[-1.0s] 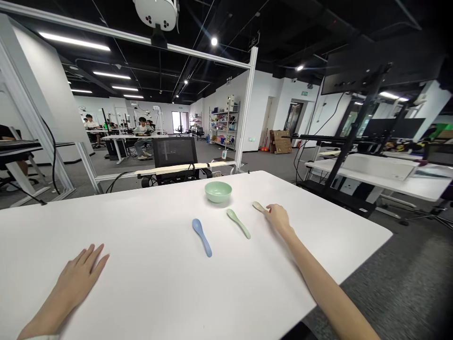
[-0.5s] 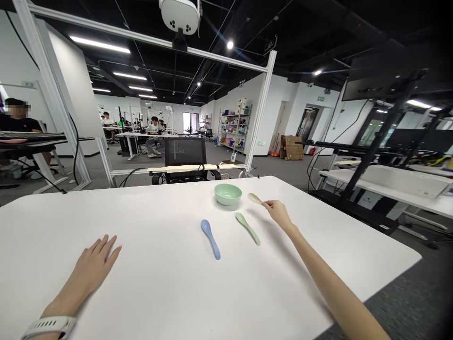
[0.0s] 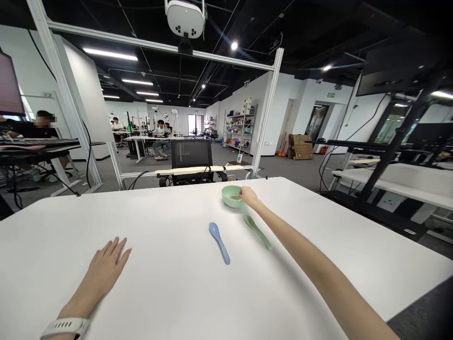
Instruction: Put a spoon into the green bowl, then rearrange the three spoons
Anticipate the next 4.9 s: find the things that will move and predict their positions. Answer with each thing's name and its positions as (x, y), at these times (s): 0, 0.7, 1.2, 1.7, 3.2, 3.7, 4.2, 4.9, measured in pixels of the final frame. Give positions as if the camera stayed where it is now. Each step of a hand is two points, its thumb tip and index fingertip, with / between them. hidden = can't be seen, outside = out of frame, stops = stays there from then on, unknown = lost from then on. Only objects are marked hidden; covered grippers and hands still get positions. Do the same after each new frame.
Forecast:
beige spoon: (238, 197) (241, 198) (241, 198) (238, 197) (285, 219) stops
green spoon: (258, 231) (258, 231) (258, 231) (258, 231) (258, 231) (258, 231) (258, 231) (212, 238)
right hand: (242, 195)/(239, 196) (262, 218)/(255, 214) (262, 216)/(255, 213) (238, 199)/(240, 197) (287, 223)/(287, 223) (286, 222)/(287, 223) (271, 216)/(275, 215) (210, 249)/(217, 243)

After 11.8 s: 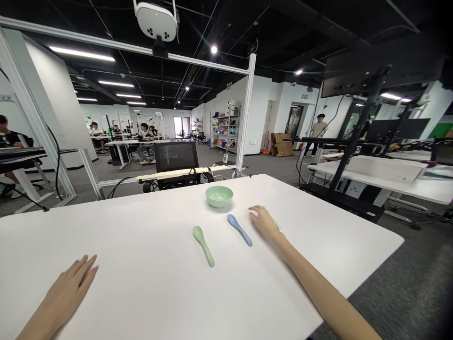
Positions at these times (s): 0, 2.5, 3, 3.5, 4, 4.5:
beige spoon: hidden (225, 198) (223, 199) (223, 199) (210, 184) (174, 235)
right hand: (252, 214)/(248, 211) (237, 192)/(232, 191) (225, 197)/(227, 193) (222, 193)/(225, 189) (213, 187)/(211, 188) (178, 239)/(182, 239)

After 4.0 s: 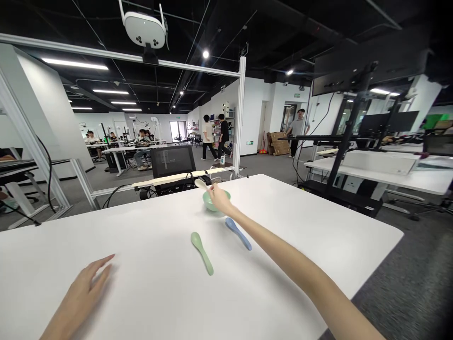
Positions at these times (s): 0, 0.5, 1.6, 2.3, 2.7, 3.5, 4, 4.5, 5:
beige spoon: (206, 188) (170, 243) (200, 253) stops
green spoon: (202, 252) (202, 252) (264, 215) (265, 216) stops
left hand: (111, 264)/(115, 258) (173, 232)/(173, 250) (195, 241)/(196, 257) (196, 243)/(197, 257) (197, 243)/(198, 259) (196, 242)/(196, 257) (144, 241)/(143, 255) unknown
right hand: (209, 190)/(208, 192) (175, 247)/(179, 247) (265, 215)/(263, 211) (267, 218)/(267, 219) (270, 218)/(267, 218) (269, 218)/(268, 217) (258, 212)/(258, 206) (241, 221)/(238, 216) (242, 221)/(238, 217)

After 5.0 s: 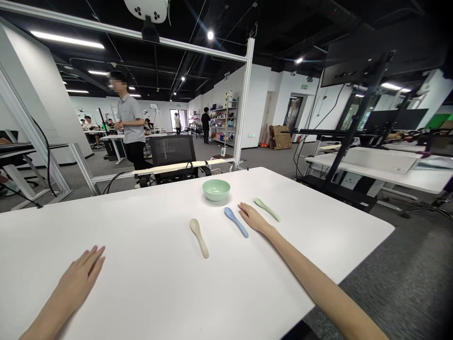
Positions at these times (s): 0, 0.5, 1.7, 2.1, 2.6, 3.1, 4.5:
right hand: (240, 211)/(236, 207) (240, 211)/(236, 207) (203, 252)/(197, 248) (204, 250)/(197, 248) (204, 251)/(197, 249) (234, 208)/(228, 203) (197, 238)/(194, 231)

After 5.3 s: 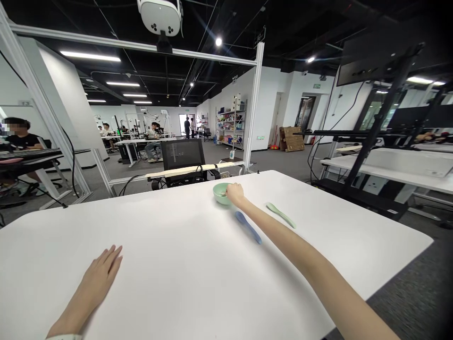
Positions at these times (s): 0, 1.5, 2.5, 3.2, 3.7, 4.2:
beige spoon: (225, 194) (233, 197) (206, 231) (205, 236) stops
right hand: (226, 192)/(227, 192) (242, 193)/(239, 192) (209, 230)/(205, 228) (211, 241)/(203, 228) (210, 242)/(205, 228) (210, 245)/(205, 232)

